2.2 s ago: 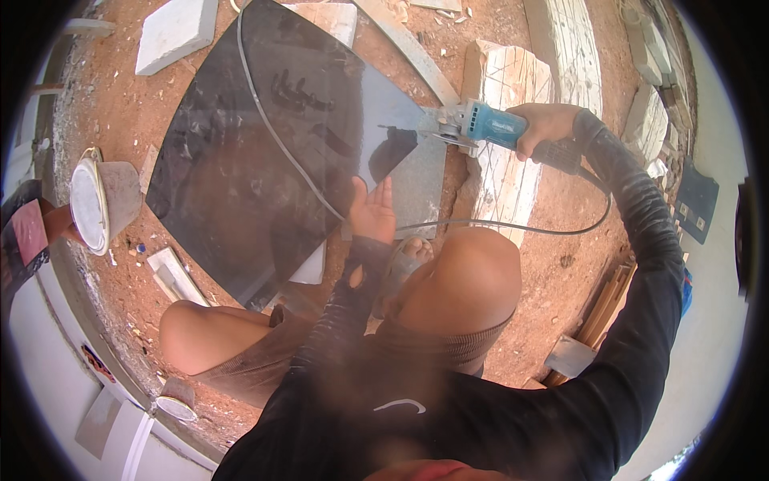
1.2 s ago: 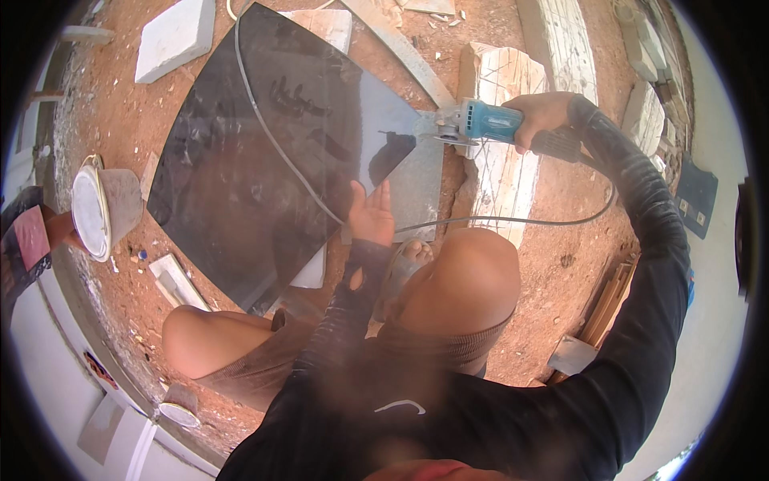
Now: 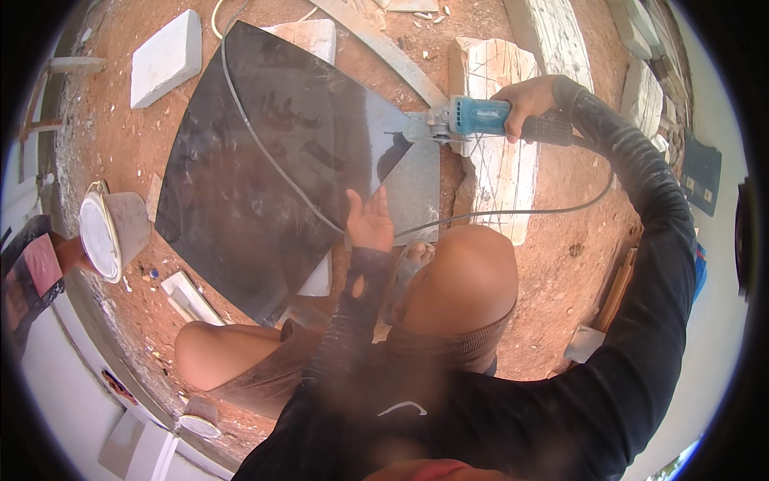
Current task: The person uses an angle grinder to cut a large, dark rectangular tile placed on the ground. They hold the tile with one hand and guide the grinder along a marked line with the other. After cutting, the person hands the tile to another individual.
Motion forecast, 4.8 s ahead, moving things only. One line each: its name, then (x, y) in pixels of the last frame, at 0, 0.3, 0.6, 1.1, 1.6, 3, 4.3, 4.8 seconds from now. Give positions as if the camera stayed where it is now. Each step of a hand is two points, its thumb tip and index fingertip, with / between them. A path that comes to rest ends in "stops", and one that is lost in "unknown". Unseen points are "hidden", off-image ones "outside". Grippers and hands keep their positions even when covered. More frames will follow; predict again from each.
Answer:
teal angle grinder: (490, 118) (492, 121) (529, 138) (534, 164) (530, 167) (536, 166) (518, 149) (514, 148)
left hand: (346, 190)/(363, 182) (346, 190)/(362, 181) (349, 188)/(371, 180) (491, 251)/(499, 227) (487, 245)/(484, 195) (492, 228)/(484, 210) (513, 216)/(499, 199) (443, 169)/(426, 163)
right hand: (515, 141)/(502, 130) (516, 146)/(501, 135) (546, 177)/(527, 140) (511, 181)/(517, 168) (513, 175)/(511, 164) (518, 174)/(517, 164) (502, 166)/(509, 161) (501, 164)/(511, 156)

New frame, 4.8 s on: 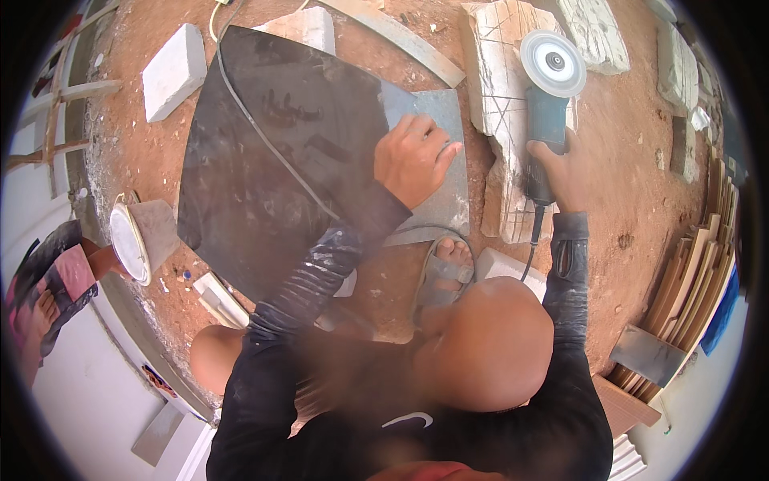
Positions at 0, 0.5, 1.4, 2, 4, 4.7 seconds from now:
grey power cord: (330, 213) (330, 213) (330, 213) (330, 213) (311, 229) (316, 229)
left hand: (463, 152)/(443, 147) (424, 129)/(414, 118) (413, 99)/(411, 89) (355, 131)/(356, 109) (301, 232)/(294, 221) (299, 231)/(294, 217)
right hand: (533, 143)/(545, 133) (533, 141)/(542, 131) (530, 142)/(549, 126) (532, 145)/(547, 130) (413, 136)/(412, 109) (414, 138)/(415, 117)

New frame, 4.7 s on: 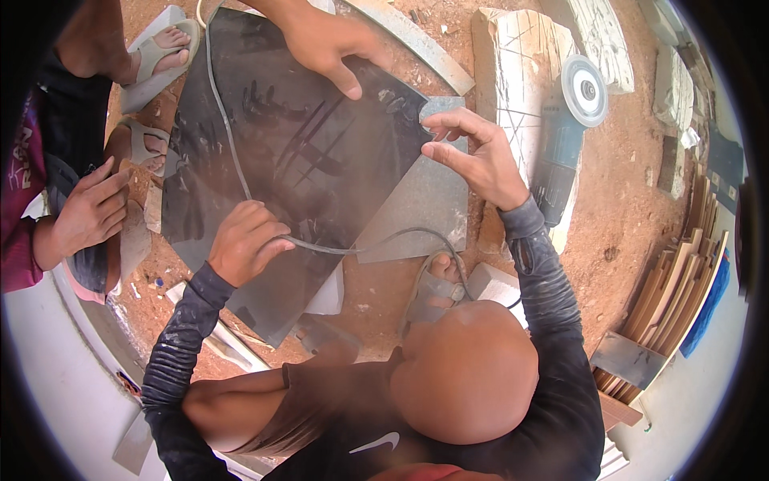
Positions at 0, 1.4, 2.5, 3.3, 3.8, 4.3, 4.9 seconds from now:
grey power cord: (306, 245) (298, 255) (313, 255) (345, 133) (532, 164) (488, 120) (488, 120)
left hand: (288, 248)/(282, 231) (285, 249)/(280, 233) (293, 250)/(287, 232) (405, 231)/(402, 193) (443, 142)/(436, 134) (362, 167)/(360, 162) outside/(269, 463)
right hand: (427, 152)/(428, 128) (417, 168)/(418, 128) (429, 125)/(431, 97) (431, 245)/(409, 244) (534, 158)/(556, 131) (552, 318)/(559, 281) outside/(478, 432)

